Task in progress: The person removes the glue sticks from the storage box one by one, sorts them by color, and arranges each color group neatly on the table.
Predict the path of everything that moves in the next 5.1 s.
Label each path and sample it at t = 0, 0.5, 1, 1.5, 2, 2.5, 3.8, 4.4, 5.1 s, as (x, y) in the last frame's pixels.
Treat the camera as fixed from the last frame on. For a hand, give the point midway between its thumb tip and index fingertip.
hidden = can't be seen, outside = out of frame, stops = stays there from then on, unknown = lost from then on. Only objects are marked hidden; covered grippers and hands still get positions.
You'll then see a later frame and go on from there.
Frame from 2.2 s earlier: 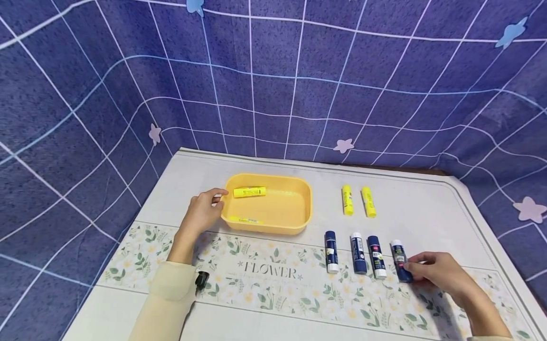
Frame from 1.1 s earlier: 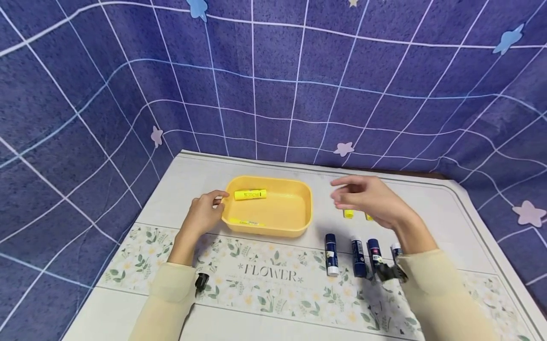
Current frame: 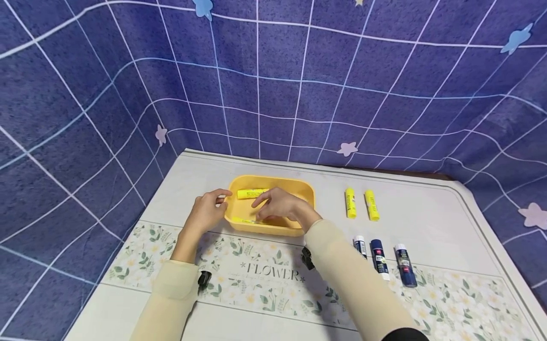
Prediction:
yellow glue stick: (246, 222) (247, 221) (248, 221) (262, 202) (314, 166) (386, 187) (390, 207) stops
right hand: (249, 213) (246, 219) (244, 220) (258, 201) (314, 167) (379, 187) (387, 210) (384, 182) (308, 171)

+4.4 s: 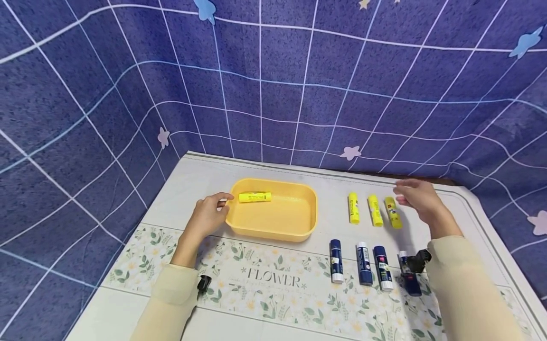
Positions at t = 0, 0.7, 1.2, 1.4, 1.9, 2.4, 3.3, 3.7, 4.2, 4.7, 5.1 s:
yellow glue stick: (256, 197) (256, 197) (256, 197) (256, 197) (256, 197) (250, 199) (253, 202) (254, 201) (274, 179) (324, 173) (370, 179)
right hand: (388, 186) (310, 175) (280, 182) (273, 183) (260, 191) (250, 194) (253, 202) (251, 201) (273, 182) (320, 173) (365, 179)

